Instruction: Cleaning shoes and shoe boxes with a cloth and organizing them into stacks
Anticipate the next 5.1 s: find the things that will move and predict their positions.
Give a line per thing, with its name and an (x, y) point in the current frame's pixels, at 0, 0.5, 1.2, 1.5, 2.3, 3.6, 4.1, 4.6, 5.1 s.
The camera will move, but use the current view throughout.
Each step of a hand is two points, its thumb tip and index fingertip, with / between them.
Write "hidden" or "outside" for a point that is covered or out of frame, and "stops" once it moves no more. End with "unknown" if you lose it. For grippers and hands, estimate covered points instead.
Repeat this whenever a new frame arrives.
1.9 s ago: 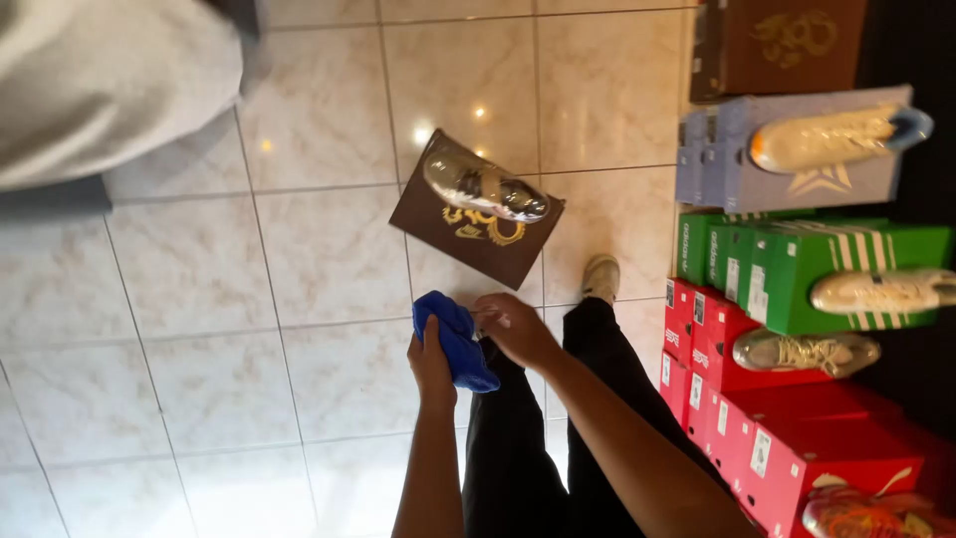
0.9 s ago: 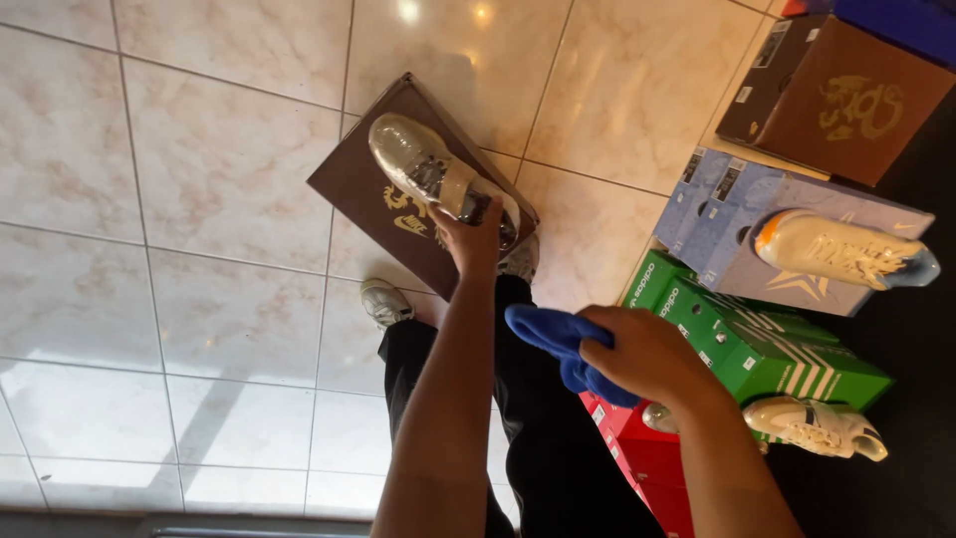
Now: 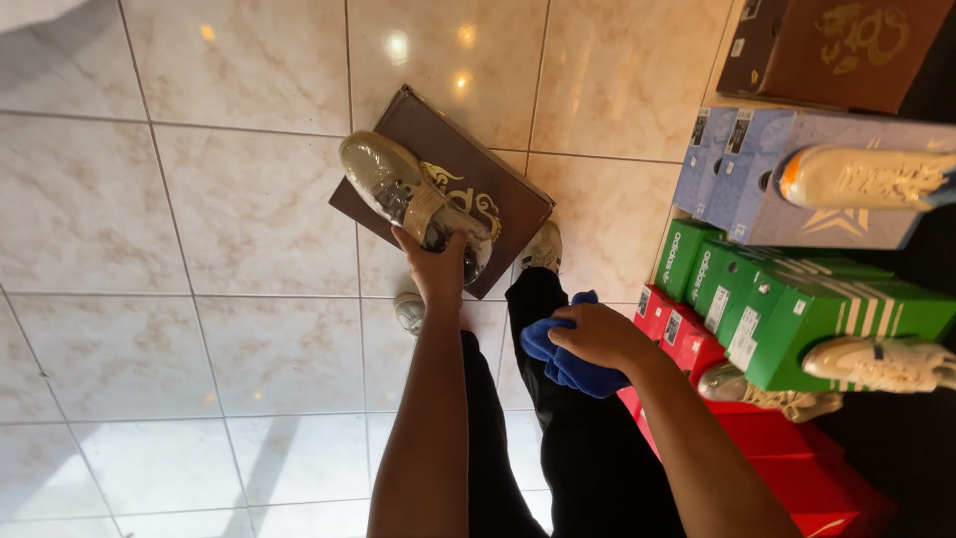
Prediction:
blue cleaning cloth: (568, 356) (573, 352) (592, 326) (588, 258) (597, 233) (419, 185) (415, 211) (463, 151) (410, 134)
plastic-wrapped olive-gold sneaker: (411, 202) (575, 201) (625, 197) (626, 170) (551, 131) stops
brown Nike shoe box with gold dragon: (453, 191) (453, 191) (453, 191) (453, 191) (425, 187) (404, 198) stops
left hand: (465, 233)/(396, 223) (590, 278)/(525, 217) (642, 257)/(586, 209) (502, 199)/(454, 176) (381, 219)/(366, 211) (324, 216)/(292, 205) (317, 215)/(290, 204) (360, 201)/(332, 182) (396, 203)/(357, 179)
right hand: (548, 337)/(549, 327) (560, 327)/(588, 274) (593, 286)/(635, 250) (594, 231)/(630, 206) (595, 204)/(607, 192) (385, 194)/(364, 159) (376, 243)/(349, 214) (438, 130)/(442, 119) (380, 113)/(362, 99)

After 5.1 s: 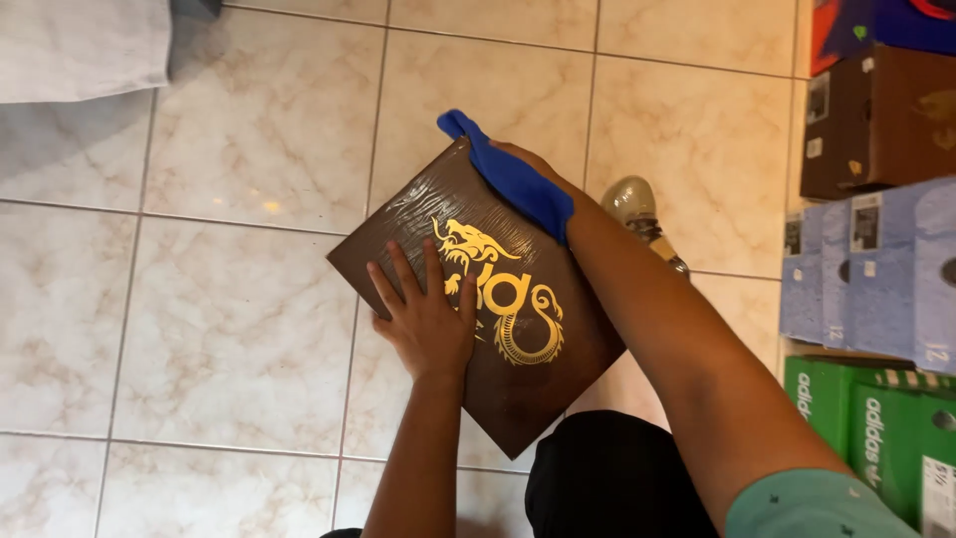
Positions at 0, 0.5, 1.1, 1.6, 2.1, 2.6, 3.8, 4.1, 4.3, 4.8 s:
blue cleaning cloth: (512, 176) (580, 239) (641, 357) (615, 323) (604, 289) (600, 283) (581, 240) (574, 335) (565, 263) (584, 268)
brown Nike shoe box with gold dragon: (481, 291) (489, 286) (484, 286) (476, 264) (472, 260) (463, 251) (451, 270) stops
left hand: (473, 277)/(429, 243) (472, 269)/(433, 236) (472, 269)/(432, 237) (479, 268)/(421, 235) (511, 279)/(494, 240) (500, 269)/(480, 230) (523, 311)/(515, 252) (525, 309)/(512, 251) stops
right hand: (485, 138)/(461, 133) (528, 204)/(510, 198) (646, 329)/(638, 317) (625, 304)/(624, 286) (609, 275)/(616, 254) (600, 266)/(598, 240) (570, 211)/(561, 182) (591, 307)/(581, 285) (555, 218)/(539, 197) (580, 235)/(555, 220)

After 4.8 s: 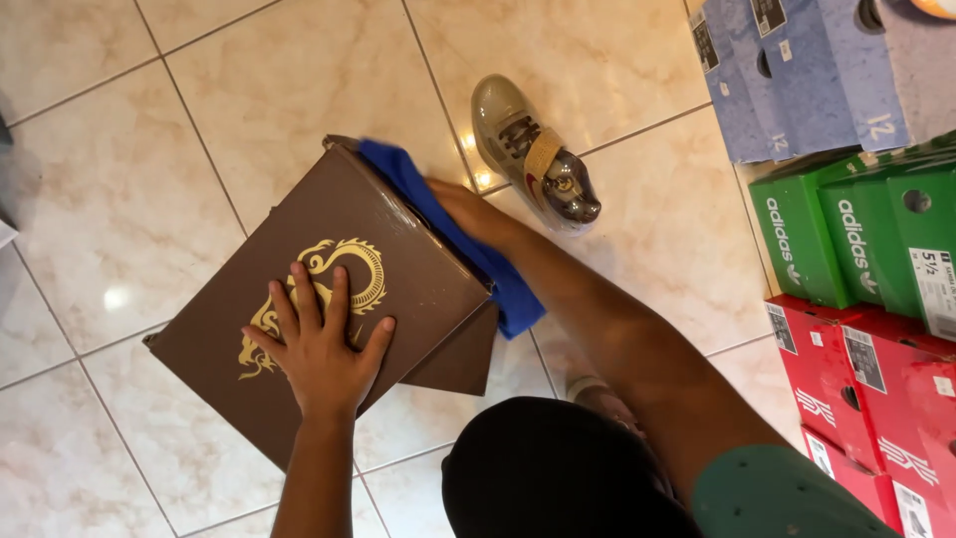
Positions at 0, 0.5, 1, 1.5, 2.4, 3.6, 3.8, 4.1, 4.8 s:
blue cleaning cloth: (456, 236) (510, 299) (487, 284) (424, 245) (464, 282) (485, 285) (500, 290) (532, 307) (541, 254)
brown Nike shoe box with gold dragon: (318, 303) (318, 304) (342, 307) (343, 297) (341, 283) (332, 276) (339, 272) (369, 264) (374, 274)
left hand: (393, 317)/(346, 268) (386, 309)/(331, 264) (355, 296)/(296, 253) (342, 285)/(275, 269) (343, 290)/(270, 272) (423, 267)/(389, 236) (430, 292)/(408, 255) (381, 289)/(329, 276) (337, 187)/(313, 215)
right hand: (431, 206)/(400, 202) (497, 295)/(483, 267) (439, 263)/(440, 220) (409, 193)/(378, 178) (458, 273)/(436, 249) (487, 222)/(489, 187) (516, 229)/(506, 226) (511, 223)/(504, 216) (467, 231)/(449, 211)

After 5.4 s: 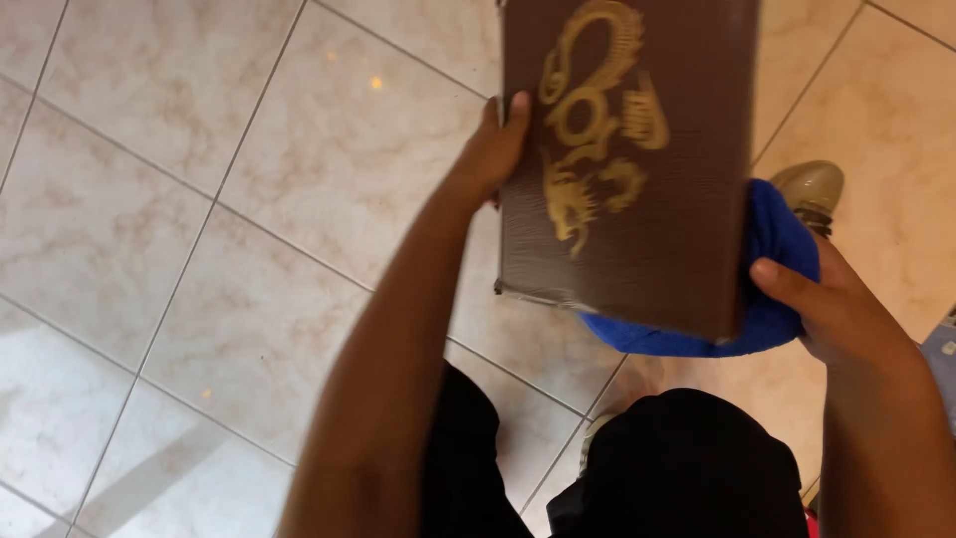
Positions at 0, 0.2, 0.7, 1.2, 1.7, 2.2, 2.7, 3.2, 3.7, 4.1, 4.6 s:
blue cleaning cloth: (762, 284) (611, 253) (579, 49) (374, 142) outside outside (422, 119) (467, 162) (491, 222) outside outside
brown Nike shoe box with gold dragon: (620, 149) (597, 168) (425, 154) (521, 116) (528, 105) (512, 124) (497, 124) (495, 135) (507, 133) (511, 130) (504, 139)
left hand: (525, 98)/(496, 97) (409, 98)/(436, 65) (274, 208)/(252, 118) (250, 187)/(240, 126) (299, 208)/(248, 126) (302, 223)/(255, 134) (296, 204)/(253, 130) (308, 210)/(264, 134) (305, 207)/(264, 135) (306, 210)/(263, 141) (310, 219)/(268, 150)
right hand: (758, 277)/(739, 219) (610, 334)/(577, 253) unknown

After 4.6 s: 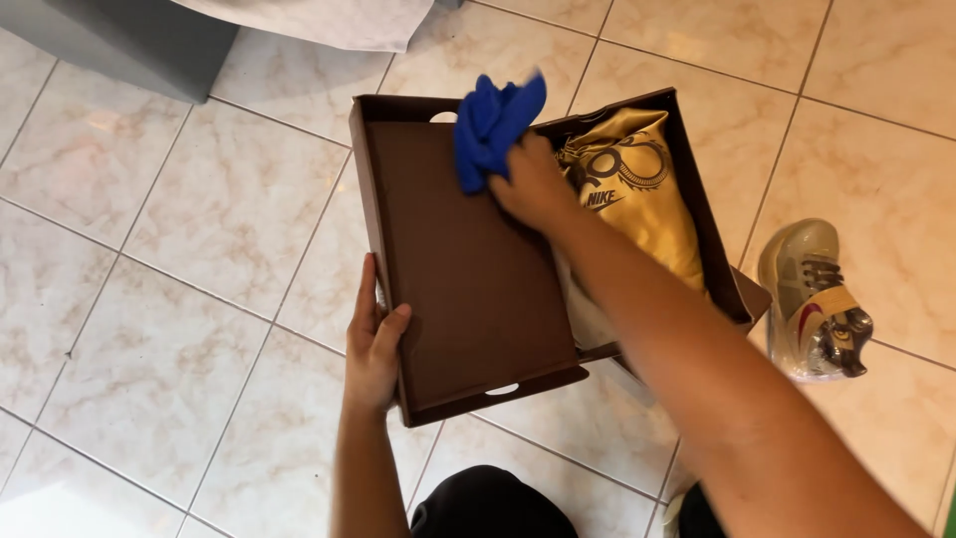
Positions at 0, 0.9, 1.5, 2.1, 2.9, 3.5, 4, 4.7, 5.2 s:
blue cleaning cloth: (493, 127) (516, 199) (860, 299) (716, 271) (708, 304) stops
plastic-wrapped olive-gold sneaker: (813, 299) (813, 299) (813, 299) (813, 299) (807, 288) (848, 190) (654, 186) (542, 196) (481, 210)
brown Nike shoe box with gold dragon: (545, 251) (556, 250) (637, 195) (590, 212) (592, 217) (593, 217) (578, 243) (627, 212) (632, 208)
left hand: (403, 313)/(370, 265) (428, 295)/(390, 238) (737, 257)/(731, 167) (717, 256)/(713, 210) (571, 215)/(531, 183) (568, 216)/(532, 209) (551, 196)/(512, 194) (513, 225)/(534, 212) (453, 232)/(482, 207)
right hand: (493, 195)/(502, 169) (506, 261)/(506, 236) (890, 322)/(873, 297) (708, 298)/(713, 286) (801, 310)/(849, 298) (854, 239)/(918, 187) (698, 227)/(711, 175) (720, 222)/(733, 198) (661, 254)/(669, 247)

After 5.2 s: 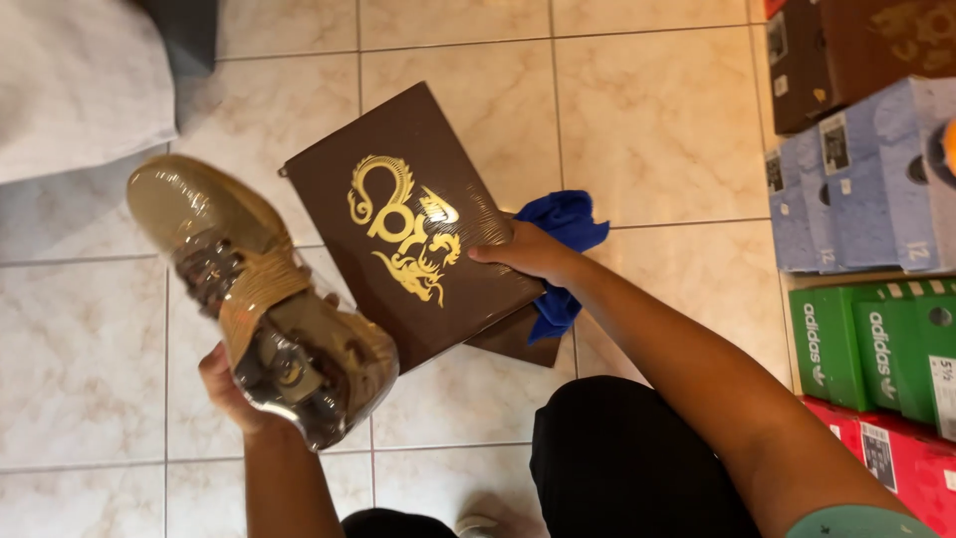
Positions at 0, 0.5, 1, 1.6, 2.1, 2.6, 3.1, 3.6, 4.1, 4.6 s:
blue cleaning cloth: (565, 239) (565, 239) (565, 239) (565, 239) (565, 239) (565, 239) (565, 239) (552, 300) (658, 369) (648, 410)
plastic-wrapped olive-gold sneaker: (261, 296) (308, 301) (330, 305) (314, 328) (185, 477) (196, 494) (207, 480) (296, 388) (553, 289) (630, 330)
brown Nike shoe box with gold dragon: (411, 227) (416, 238) (408, 245) (370, 263) (218, 390) (232, 457) (246, 459) stops
left hand: (222, 343)/(253, 297) (269, 342)/(292, 313) (279, 313)/(313, 303) (254, 336)/(284, 331) (132, 512)/(185, 488) (136, 537)/(182, 503) (149, 507)/(189, 484) (242, 383)/(283, 377) (535, 295)/(531, 277) (603, 317)/(587, 306)
right hand: (456, 258)/(475, 239) (464, 254)/(483, 240) (459, 282)/(464, 254) (440, 301)/(441, 249) (278, 409)/(301, 347) (302, 477)/(310, 409) (359, 423)/(340, 392) (550, 319)/(533, 277) (673, 323)/(628, 298) (646, 352)/(647, 338)

